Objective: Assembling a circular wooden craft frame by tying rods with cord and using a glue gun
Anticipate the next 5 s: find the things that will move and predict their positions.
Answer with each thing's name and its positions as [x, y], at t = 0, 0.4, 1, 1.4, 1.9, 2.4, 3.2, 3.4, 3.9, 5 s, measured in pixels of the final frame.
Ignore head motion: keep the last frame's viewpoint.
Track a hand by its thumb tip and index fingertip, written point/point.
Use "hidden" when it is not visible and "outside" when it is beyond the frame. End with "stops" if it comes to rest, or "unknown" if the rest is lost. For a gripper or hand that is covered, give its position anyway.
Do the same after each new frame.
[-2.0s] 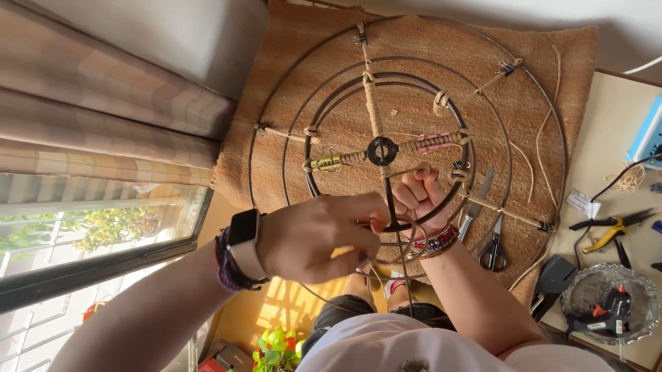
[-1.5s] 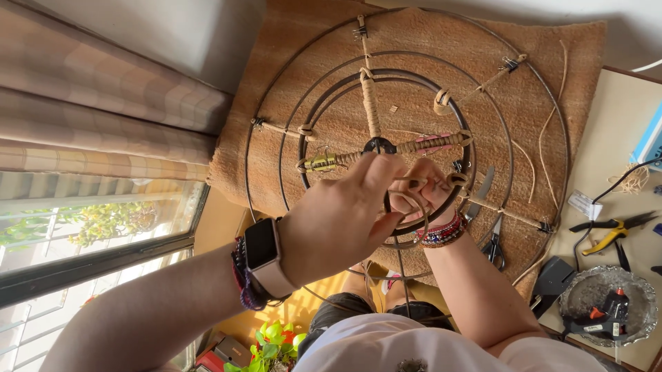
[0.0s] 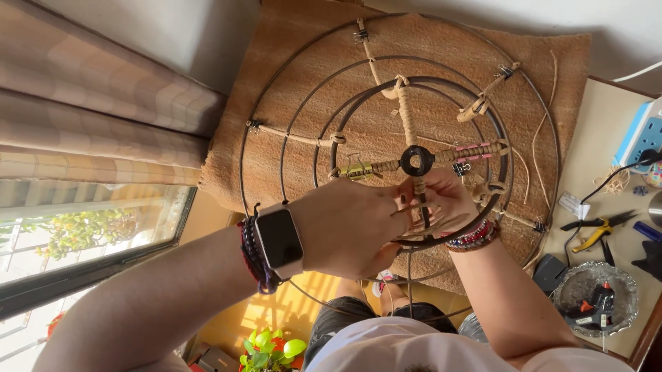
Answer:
long beige twine cord: [422, 215] [433, 205] [452, 221] [442, 224] [413, 225] [419, 226] [433, 217] [436, 219] [448, 227] [427, 237]
left hand: [391, 249]/[388, 228] [420, 253]/[433, 198] [469, 217]/[464, 187] [435, 258]/[411, 251] [396, 257]/[385, 245] [400, 247]/[394, 234] [403, 210]/[422, 196] [418, 209]/[422, 199] [459, 193]/[452, 203] [388, 254]/[391, 242]
right hand: [417, 185]/[401, 193] [461, 189]/[452, 186] [481, 195]/[459, 195] [470, 215]/[439, 198] [441, 202]/[421, 183] [418, 196]/[404, 193] [471, 200]/[457, 204] [459, 202]/[443, 205] [442, 233]/[435, 210] [442, 246]/[435, 233]

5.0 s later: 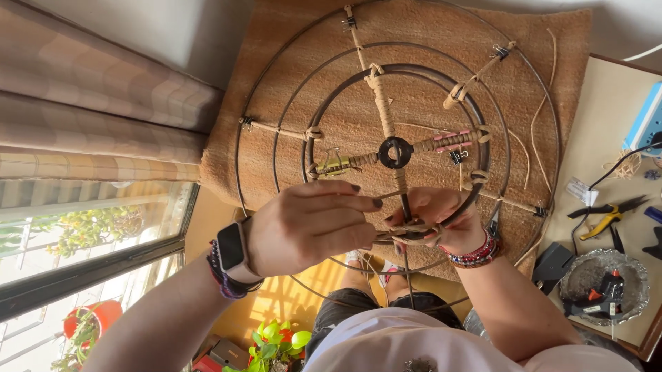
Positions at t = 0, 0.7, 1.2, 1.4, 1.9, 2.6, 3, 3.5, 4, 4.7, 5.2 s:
long beige twine cord: [412, 227] [411, 217] [430, 207] [434, 204] [415, 212] [413, 219] [415, 214] [419, 215] [413, 218] [407, 223] [400, 226]
black binder clip: [457, 156] [457, 156] [457, 156] [457, 156] [457, 156] [457, 156] [465, 153] [495, 133] [417, 184] [413, 178] [412, 181]
left hand: [367, 245]/[372, 233] [378, 223]/[397, 208] [415, 186]/[406, 198] [437, 223]/[438, 184] [430, 209]/[422, 200] [417, 228]/[401, 221] [402, 221]/[383, 223] [408, 208]/[391, 212] [400, 209]/[388, 218] [400, 205]/[386, 215] [392, 219]/[392, 209]
right hand: [430, 237]/[423, 223] [414, 183]/[400, 193] [463, 228]/[438, 199] [467, 230]/[432, 192] [425, 235]/[417, 200] [449, 222]/[436, 219] [468, 165]/[470, 162] [497, 140]/[495, 137] [422, 192]/[418, 184] [424, 173]/[412, 166] [433, 168]/[407, 168]

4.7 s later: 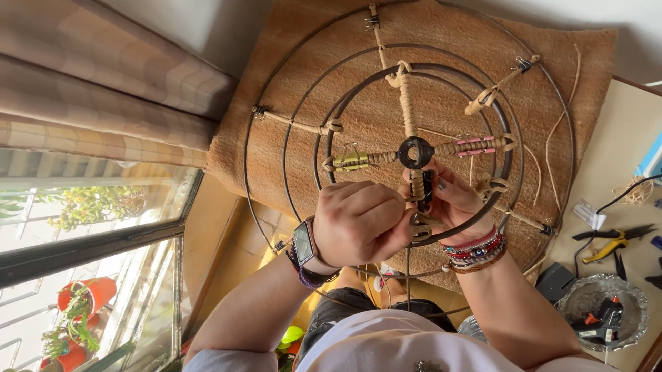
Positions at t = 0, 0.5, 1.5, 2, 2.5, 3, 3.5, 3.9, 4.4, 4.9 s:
long beige twine cord: [418, 229] [413, 232] [357, 242] [345, 295] [340, 337] [297, 254] [357, 217] [385, 235] [392, 226] [375, 265]
black binder clip: [426, 184] [424, 187] hidden hidden hidden hidden [393, 232] stops
left hand: [413, 211]/[397, 220] [405, 224]/[406, 214] [347, 300]/[354, 307] [303, 341]/[300, 345] [181, 263]/[158, 251] [272, 323]/[281, 261] [314, 222]/[314, 218] [350, 264]/[349, 243] [367, 243]/[354, 230] [340, 273]/[334, 256]
right hand: [437, 180]/[425, 172] [445, 176]/[419, 174] [386, 289]/[382, 278] [320, 337]/[313, 338] [337, 338]/[332, 329] [372, 334]/[371, 311] [451, 265]/[441, 255] [465, 227]/[415, 211] [452, 227]/[406, 225] [433, 272]/[389, 266]

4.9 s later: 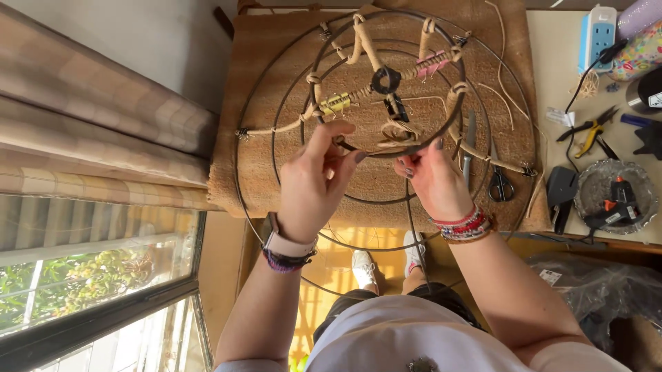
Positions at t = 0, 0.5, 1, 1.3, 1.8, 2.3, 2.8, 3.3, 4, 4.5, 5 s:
long beige twine cord: [391, 145] [405, 128] [407, 127] [415, 127] [431, 118] [441, 131] [419, 124] [442, 122] [500, 127] [443, 129] [444, 134]
left hand: [364, 149]/[354, 136] [383, 142]/[377, 145] [379, 149]/[382, 145] [380, 152]/[380, 146] [425, 143]/[421, 139] [436, 158]/[428, 156] [353, 165]/[345, 134] [350, 166]/[351, 154] [467, 123]/[488, 118] [543, 145]/[549, 131] [614, 191]/[602, 206]
right hand: [443, 138]/[404, 160] [412, 144]/[400, 138] [451, 136]/[447, 134] [439, 121]/[436, 119] [461, 116]/[448, 125] [488, 112]/[463, 116] [473, 117]/[467, 94] [521, 57]/[500, 74] [569, 80]/[553, 52] [501, 126]/[509, 129] [509, 143]/[491, 159]

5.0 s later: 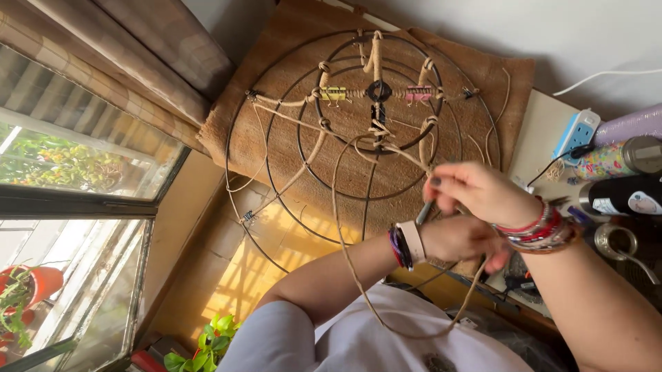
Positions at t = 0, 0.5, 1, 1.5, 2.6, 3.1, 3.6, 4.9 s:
long beige twine cord: [409, 158] [410, 156] [392, 152] [371, 141] [395, 143] [389, 147] [399, 148] [384, 144]
left hand: [508, 248]/[499, 259] [471, 221]/[475, 230] [460, 213]/[456, 223] [313, 155]/[312, 158] [301, 148]/[302, 148] [303, 145]/[307, 143] [294, 141]/[300, 140] [319, 143]/[320, 149]
right hand: [451, 184]/[435, 193] [453, 178]/[437, 175] [424, 165]/[424, 144] [421, 140]/[429, 152] [491, 149]/[483, 145] [454, 149]/[455, 154] [561, 138]/[556, 145] [446, 157]/[449, 157]

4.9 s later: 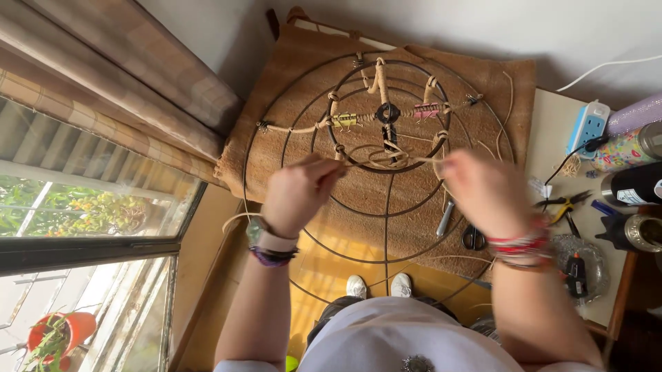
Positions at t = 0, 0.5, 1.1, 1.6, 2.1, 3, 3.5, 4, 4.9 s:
long beige twine cord: [398, 159] [396, 158] [403, 155] [397, 158] [400, 160] [394, 153] [403, 161] [417, 170] [403, 159]
left hand: [335, 166]/[336, 171] [340, 166]/[342, 171] [320, 169]/[323, 172] [347, 170]/[348, 171] [326, 175]/[332, 166] [320, 130]/[332, 125] [393, 185]/[393, 181] [362, 168]/[364, 167] [349, 146]/[370, 154]
right hand: [461, 164]/[464, 163] [451, 161]/[452, 167] [485, 166]/[479, 169] [442, 166]/[441, 167] [492, 168]/[486, 168] [420, 175]/[432, 153] [438, 177]/[437, 166] [483, 164]/[479, 179] [452, 142]/[431, 135]

